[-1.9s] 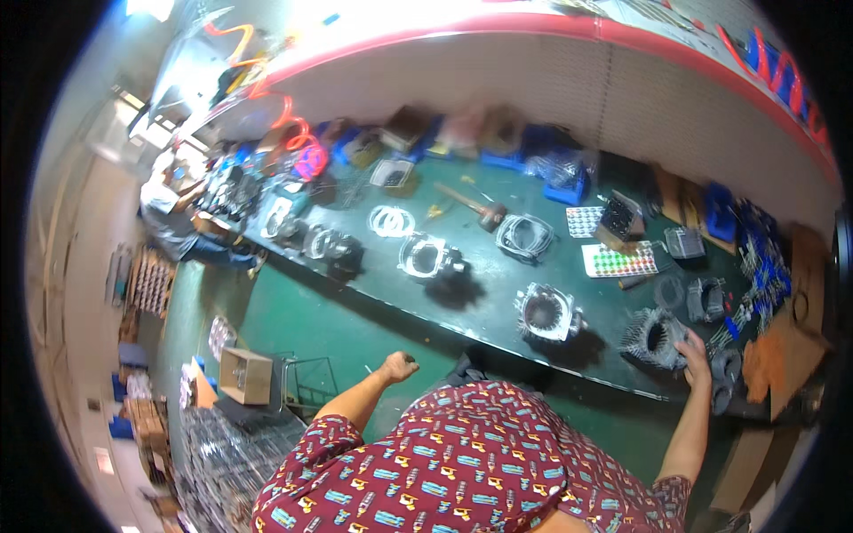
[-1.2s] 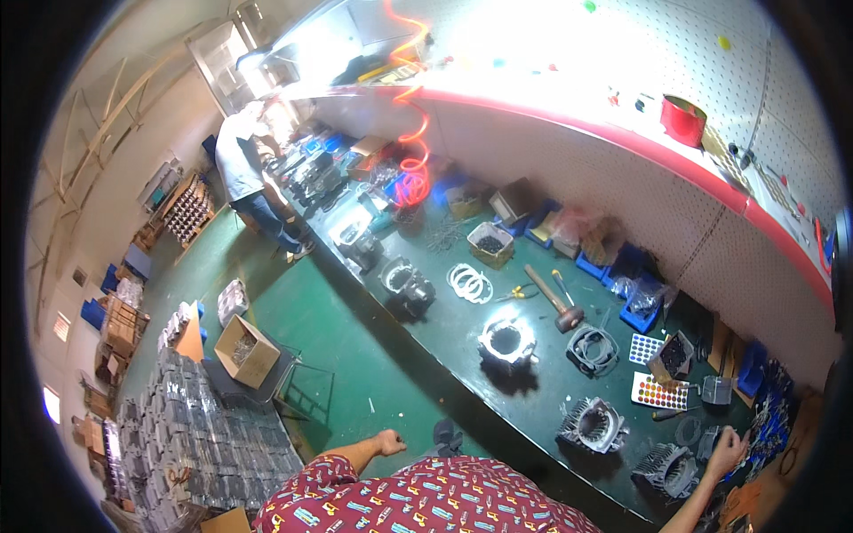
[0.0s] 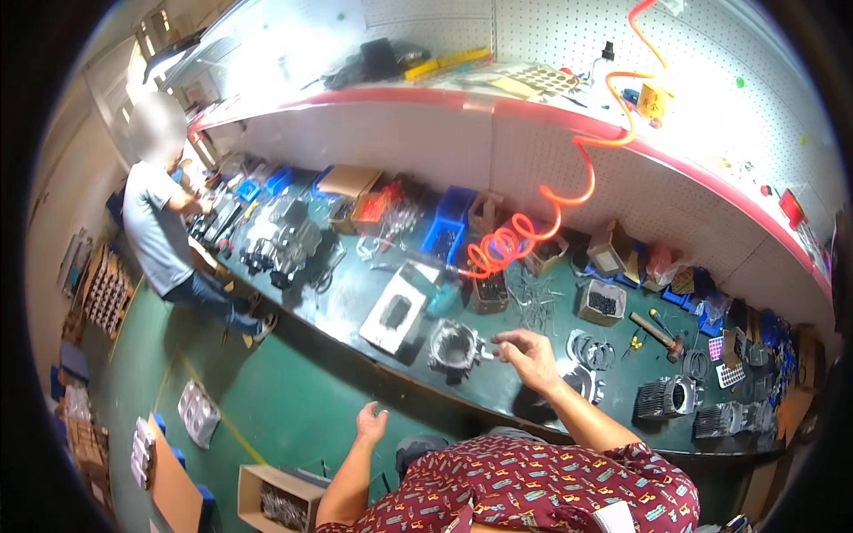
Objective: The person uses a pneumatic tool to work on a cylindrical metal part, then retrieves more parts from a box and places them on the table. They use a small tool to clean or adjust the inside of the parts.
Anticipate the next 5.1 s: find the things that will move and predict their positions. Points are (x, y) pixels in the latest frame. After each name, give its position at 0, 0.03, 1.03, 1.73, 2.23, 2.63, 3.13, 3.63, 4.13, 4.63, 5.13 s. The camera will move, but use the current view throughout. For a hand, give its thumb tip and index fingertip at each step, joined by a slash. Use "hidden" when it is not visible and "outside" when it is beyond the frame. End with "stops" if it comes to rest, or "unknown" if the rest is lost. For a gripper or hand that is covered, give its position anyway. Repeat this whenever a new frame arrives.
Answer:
large black-handled scissors: (327, 276) (327, 276) (327, 276) (330, 297) (326, 326) (358, 389) (592, 503) outside (732, 509) (773, 450) (762, 421)
left hand: (389, 412)/(378, 403) (381, 403)/(369, 393) (344, 298)/(332, 285) (346, 316)/(339, 306) (326, 340)/(320, 337) (334, 387)/(330, 376) (551, 481)/(535, 477) outside (720, 493)/(715, 493) (760, 445)/(756, 454) (737, 423)/(731, 432)
right hand: (508, 344)/(500, 339) (502, 341)/(495, 336) (545, 451)/(540, 456) (471, 497)/(476, 498) (502, 519)/(503, 518) (498, 516)/(499, 514) (529, 518)/(524, 508) outside (699, 515)/(697, 514) (741, 476)/(745, 470) (758, 416)/(764, 408)

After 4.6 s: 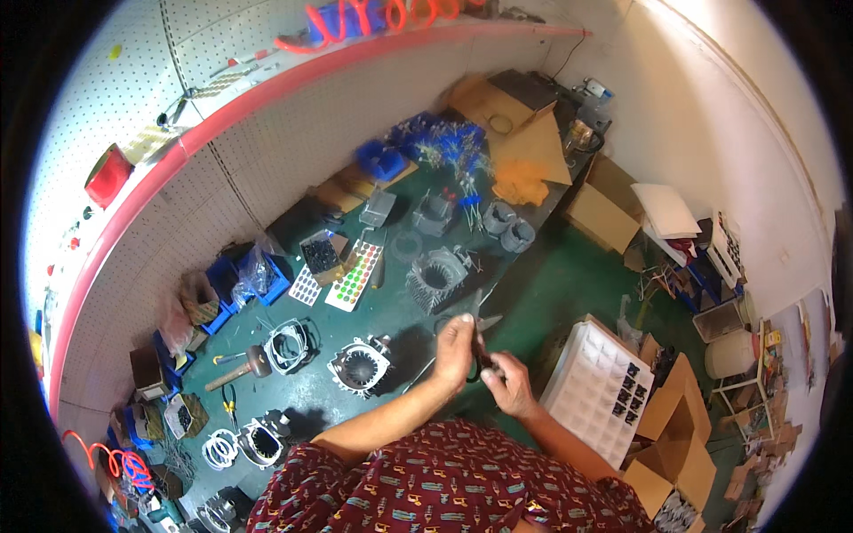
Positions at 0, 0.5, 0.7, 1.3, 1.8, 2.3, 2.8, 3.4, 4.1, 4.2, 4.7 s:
large black-handled scissors: (476, 338) (415, 323) (419, 318) (420, 323) (432, 334) (436, 337) (437, 339) (435, 332) (444, 334) (441, 333) (460, 333)
left hand: (469, 318)/(478, 330) (418, 313)/(425, 327) (418, 307)/(427, 322) (422, 315)/(423, 331) (436, 327)/(435, 338) (439, 329)/(435, 343) (442, 330)/(435, 343) (444, 320)/(439, 338) (450, 323)/(445, 339) (452, 320)/(445, 337) (466, 317)/(464, 336)
right hand: (486, 372)/(489, 355) (449, 262)/(455, 238) (436, 271)/(431, 255) (437, 265)/(423, 263) (430, 278)/(417, 274) (426, 284)/(419, 278) (423, 284)/(416, 278) (426, 279)/(420, 272) (426, 280)/(421, 274) (425, 280)/(420, 274) (428, 283)/(413, 278)

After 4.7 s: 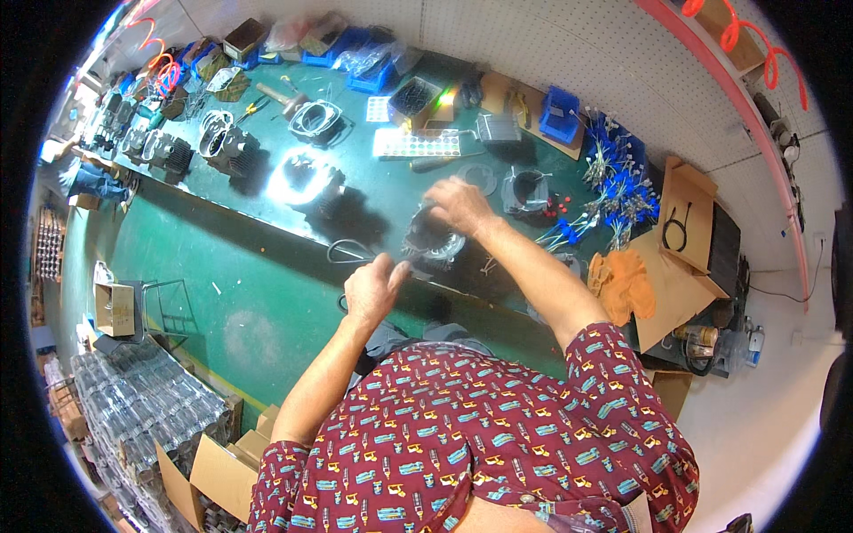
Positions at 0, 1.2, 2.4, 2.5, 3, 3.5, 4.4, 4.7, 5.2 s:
large black-handled scissors: (384, 266) (372, 234) (369, 240) (371, 241) (372, 251) (383, 258) (375, 249) (379, 240) (380, 249)
left hand: (405, 266)/(386, 274) (392, 237)/(371, 241) (393, 256)/(378, 254) (394, 258)/(378, 256) (391, 260)/(377, 263) (399, 264)/(385, 268) (399, 254)/(383, 259) (399, 247)/(383, 251) (401, 258)/(386, 264)
right hand: (432, 211)/(428, 192) (431, 207)/(449, 196) (427, 209)/(443, 197) (427, 211)/(442, 198) (429, 209)/(446, 198) (429, 207)/(448, 200) (435, 210)/(456, 208) (421, 210)/(431, 193) (425, 207)/(439, 207)

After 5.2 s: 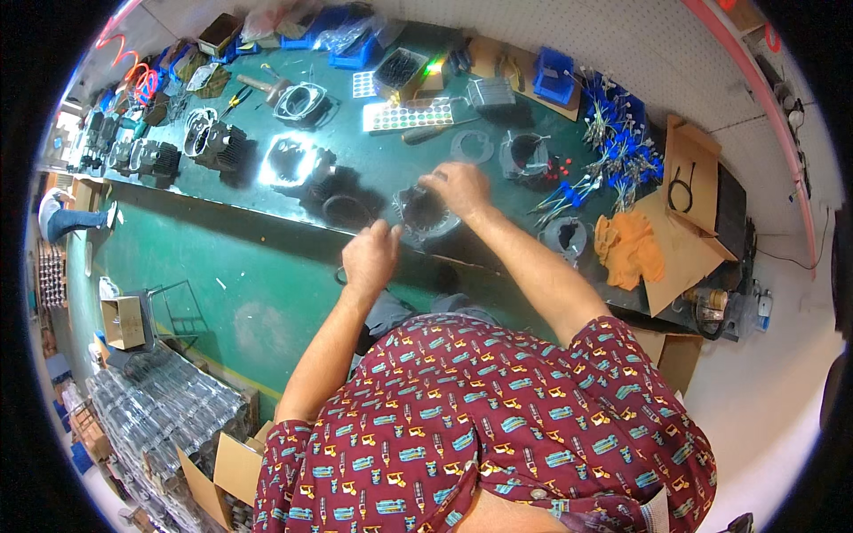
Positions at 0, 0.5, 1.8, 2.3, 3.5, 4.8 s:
large black-handled scissors: (378, 227) (378, 226) (380, 225) (375, 227) (390, 248) (403, 239)
left hand: (401, 233)/(386, 241) (398, 231)/(383, 237) (398, 230)/(384, 237) (390, 233)/(380, 238) (411, 253)/(399, 258) (418, 245)/(405, 252)
right hand: (421, 179)/(436, 177) (424, 181)/(440, 183) (430, 179)/(430, 179) (434, 180)/(434, 180) (432, 181)/(432, 183) (449, 186)/(449, 187)

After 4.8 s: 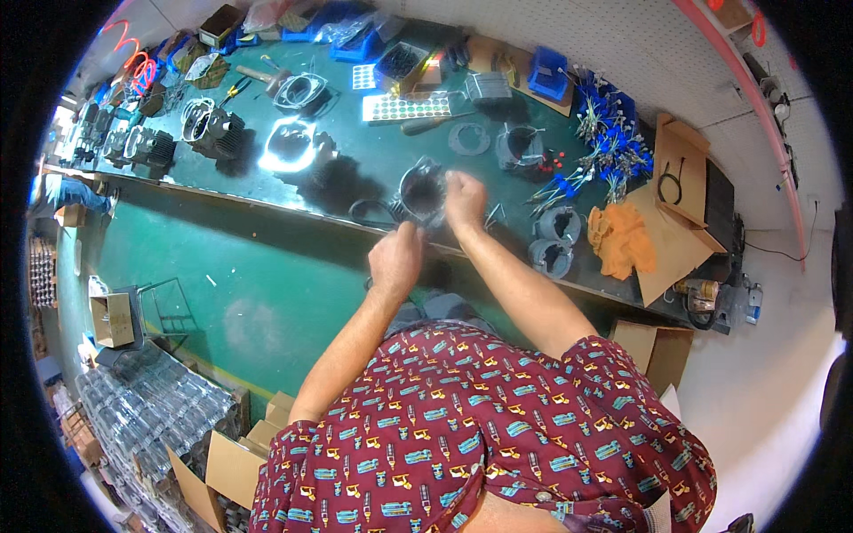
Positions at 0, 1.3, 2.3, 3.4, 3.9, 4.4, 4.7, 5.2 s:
large black-handled scissors: (403, 224) (367, 210) (384, 220) (364, 201) (362, 198) (362, 190) (360, 205) (353, 200)
left hand: (418, 230)/(405, 237) (388, 212)/(376, 217) (406, 226)/(393, 232) (383, 212)/(372, 214) (381, 206)/(371, 206) (378, 194)/(367, 195) (377, 209)/(364, 211) (377, 208)/(363, 207)
right hand: (448, 173)/(447, 176) (439, 178)/(438, 176) (440, 171)/(439, 173) (434, 173)/(433, 174) (420, 180)/(421, 178) stops

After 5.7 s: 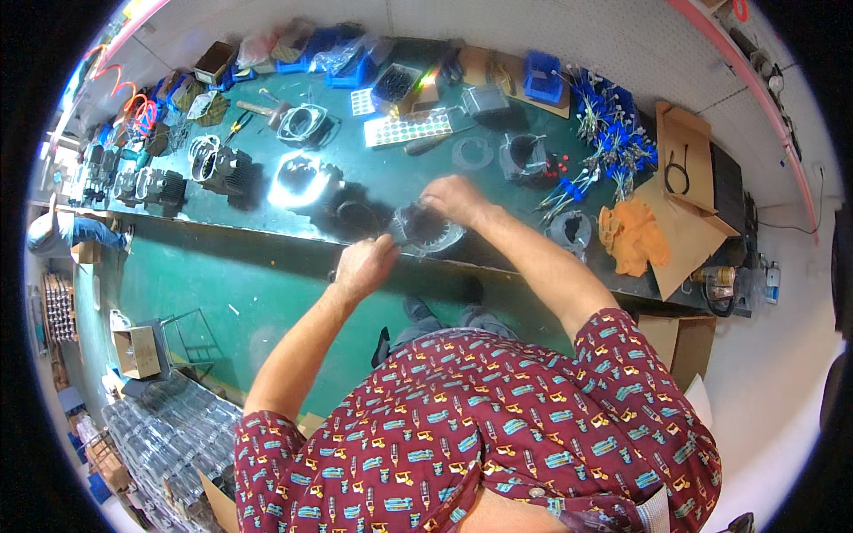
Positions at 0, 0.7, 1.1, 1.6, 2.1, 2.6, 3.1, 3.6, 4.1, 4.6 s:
large black-handled scissors: (373, 240) (385, 263) (374, 246) (413, 264) (418, 263) (410, 270) (409, 273) (409, 264) (401, 265) (374, 246)
left hand: (395, 249)/(382, 248) (406, 260)/(395, 270) (392, 244)/(380, 255) (431, 262)/(422, 273) (435, 260)/(427, 267) (426, 263)/(421, 273) (423, 265)/(419, 276) (423, 260)/(418, 271) (419, 259)/(414, 267) (390, 246)/(380, 248)
right hand: (425, 202)/(425, 199) (435, 197)/(434, 192) (435, 200)/(430, 192) (439, 201)/(436, 191) (443, 208)/(446, 195) (451, 214)/(448, 198) (454, 213)/(452, 201) (455, 213)/(457, 204) (455, 213)/(456, 200) (451, 210)/(451, 194)

